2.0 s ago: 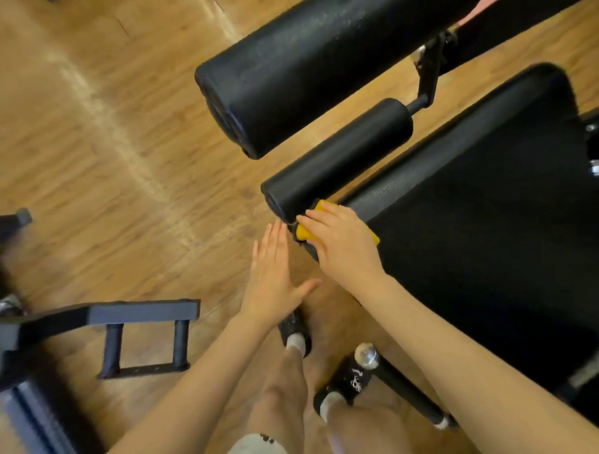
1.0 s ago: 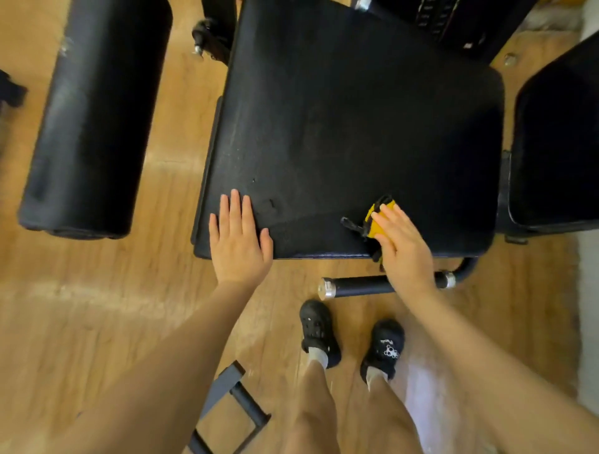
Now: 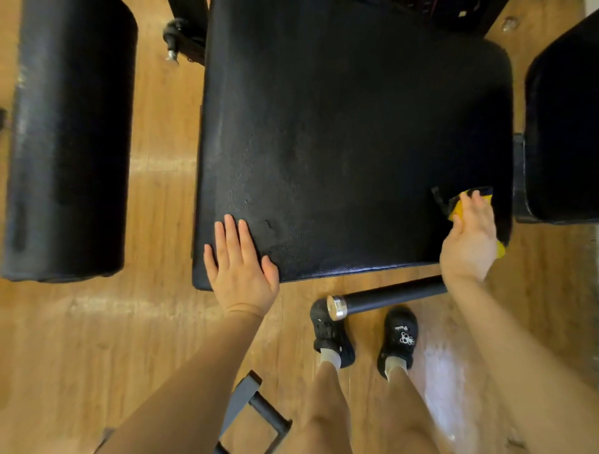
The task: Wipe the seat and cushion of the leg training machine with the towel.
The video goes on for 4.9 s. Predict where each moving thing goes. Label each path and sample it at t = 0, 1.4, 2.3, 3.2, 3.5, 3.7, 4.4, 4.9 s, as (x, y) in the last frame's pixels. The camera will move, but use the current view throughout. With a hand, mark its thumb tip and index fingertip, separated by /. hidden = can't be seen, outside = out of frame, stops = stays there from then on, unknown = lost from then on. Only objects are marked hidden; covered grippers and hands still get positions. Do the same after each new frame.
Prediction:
yellow towel with black trim: (474, 217) (444, 178) (235, 171) (470, 135) (484, 129) (444, 130) (287, 102) (492, 98)
left hand: (262, 256)/(237, 224) (253, 228)/(207, 212) (253, 230)/(212, 217) (256, 233)/(211, 216) stops
right hand: (463, 216)/(469, 194) (441, 193)/(429, 168) (218, 186)/(201, 169) (468, 152)/(461, 131) (483, 135)/(489, 112) (433, 130)/(435, 104) (288, 123)/(260, 93) (490, 109)/(485, 88)

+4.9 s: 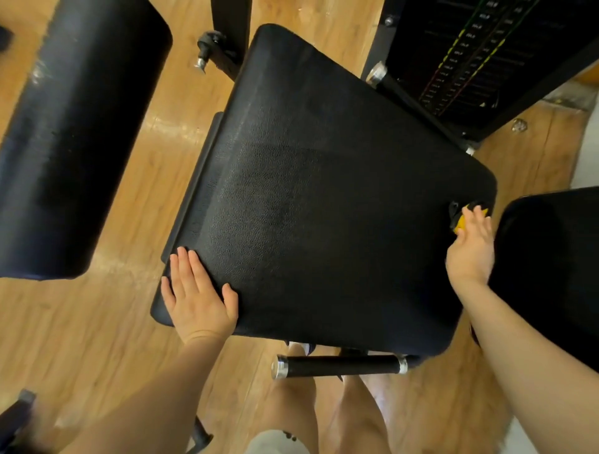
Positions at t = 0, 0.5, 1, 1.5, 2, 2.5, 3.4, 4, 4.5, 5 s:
yellow towel with black trim: (471, 221) (320, 153) (289, 131) (475, 187) (433, 162) (262, 74) (281, 47) (447, 134) (303, 45) (465, 152)
left hand: (225, 284)/(189, 255) (224, 283)/(190, 254) (224, 284)/(191, 255) (227, 281)/(188, 255) (235, 191)/(201, 170) (242, 185)/(207, 169) stops
right hand: (466, 231)/(468, 209) (303, 154)/(306, 120) (284, 146)/(269, 110) (470, 204)/(469, 177) (421, 160)/(426, 138) (236, 79)/(222, 62) (258, 54)/(250, 33) (453, 137)/(447, 123) (289, 30)/(294, 46) (453, 148)/(449, 145)

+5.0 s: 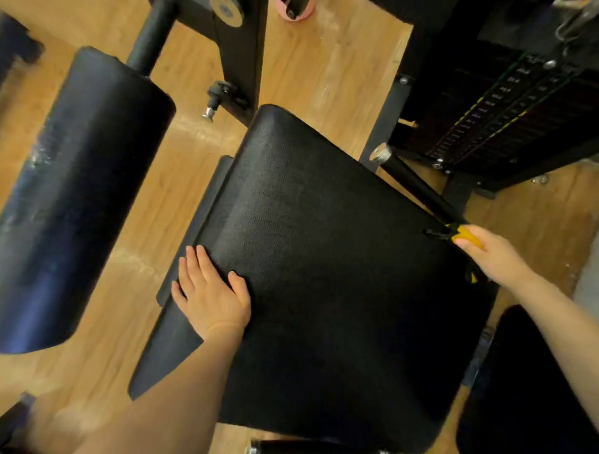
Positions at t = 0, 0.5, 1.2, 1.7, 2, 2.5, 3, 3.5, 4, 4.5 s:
yellow towel with black trim: (468, 245) (490, 266) (433, 215) (407, 172) (440, 195) (488, 235) (431, 317) (395, 379) outside outside
left hand: (232, 274)/(197, 249) (232, 274)/(196, 250) (231, 275)/(197, 250) (230, 273)/(197, 250) (232, 273)/(197, 250) (232, 274)/(196, 249) (231, 273)/(198, 248) (228, 285)/(201, 250) (216, 405)/(186, 346) (223, 422)/(188, 346)
right hand: (455, 240)/(453, 232) (490, 260)/(489, 260) (424, 210)/(427, 190) (404, 178)/(404, 151) (434, 198)/(431, 182) (489, 228)/(486, 208) (420, 321)/(426, 301) (379, 377)/(388, 355) outside/(299, 432) outside

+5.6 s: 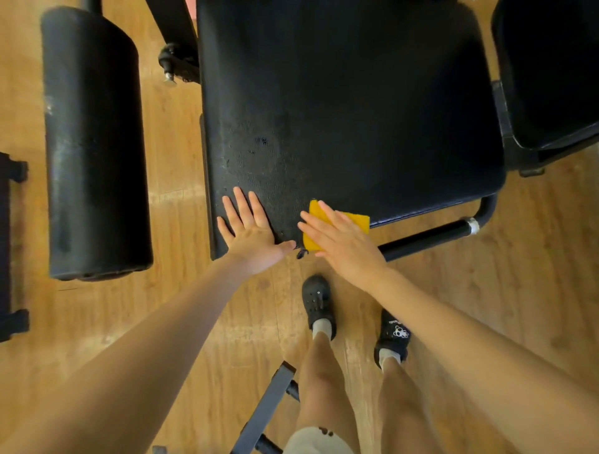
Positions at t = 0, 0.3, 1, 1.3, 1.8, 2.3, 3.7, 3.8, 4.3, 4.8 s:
yellow towel with black trim: (333, 227) (383, 210) (270, 231) (233, 165) (208, 228) (64, 216) (45, 172) (39, 118) (23, 93) (44, 165)
left hand: (295, 240)/(248, 190) (293, 240)/(248, 191) (243, 266)/(213, 216) (239, 285)/(207, 237) (117, 267)/(81, 236) (89, 253)/(29, 261) (83, 253)/(24, 264) (83, 253)/(22, 264) (85, 251)/(23, 263) (89, 251)/(26, 267)
right hand: (321, 257)/(303, 223) (385, 234)/(361, 194) (261, 245)/(243, 208) (217, 177)/(209, 150) (202, 248)/(185, 238) (74, 237)/(28, 242) (52, 189)/(20, 202) (45, 134)/(20, 142) (12, 127)/(31, 123) (36, 199)/(32, 198)

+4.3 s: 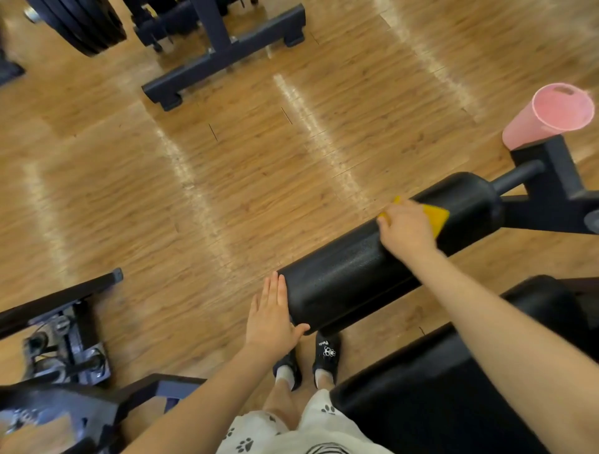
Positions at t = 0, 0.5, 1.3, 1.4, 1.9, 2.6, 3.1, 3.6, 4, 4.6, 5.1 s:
yellow towel with black trim: (416, 217) (362, 251) (352, 275) (352, 274) (479, 210) (457, 217) (367, 272) (486, 197) (371, 264) (486, 207) (424, 241)
left hand: (309, 317)/(279, 268) (310, 320)/(277, 270) (312, 321)/(295, 257) (310, 320)/(296, 258) (319, 333)/(298, 278) (308, 314)/(292, 260) (334, 320)/(308, 268) (324, 318)/(304, 255) (317, 306)/(304, 256) (339, 310)/(315, 250) (331, 291)/(327, 260)
right hand: (383, 216)/(390, 218) (334, 260)/(329, 244) (326, 289)/(318, 264) (330, 293)/(319, 269) (455, 210)/(460, 189) (438, 228)/(431, 203) (344, 293)/(334, 264) (468, 202)/(463, 181) (350, 288)/(339, 262) (467, 205)/(468, 186) (407, 257)/(396, 231)

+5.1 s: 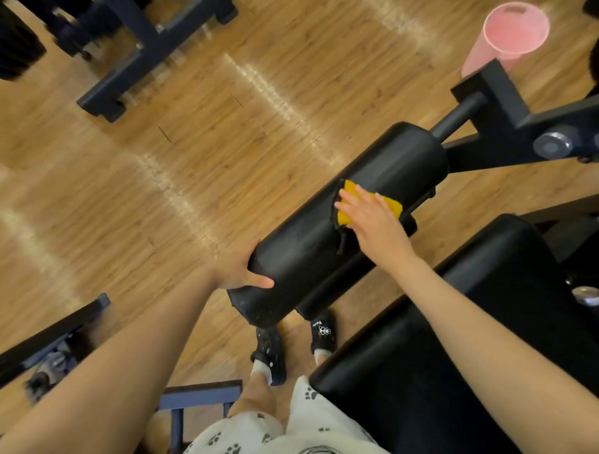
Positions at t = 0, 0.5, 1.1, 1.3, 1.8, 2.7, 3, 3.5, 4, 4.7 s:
yellow towel with black trim: (367, 206) (362, 204) (336, 218) (333, 223) (285, 289) (241, 300) (235, 286) (281, 236) (277, 230) (281, 224)
left hand: (279, 280)/(275, 247) (279, 290)/(261, 243) (269, 291)/(257, 240) (252, 289)/(261, 236) (245, 277)/(288, 233) (279, 206)/(326, 217) (296, 185)/(340, 205) (342, 171)/(376, 183) (348, 178)/(377, 186) (343, 174)/(373, 184)
right hand: (354, 227)/(337, 202) (337, 204)/(338, 181) (315, 223)/(312, 199) (314, 217)/(318, 195) (268, 276)/(292, 259) (251, 278)/(273, 299) (246, 265)/(264, 293) (300, 219)/(315, 243) (297, 218)/(306, 236) (300, 212)/(306, 225)

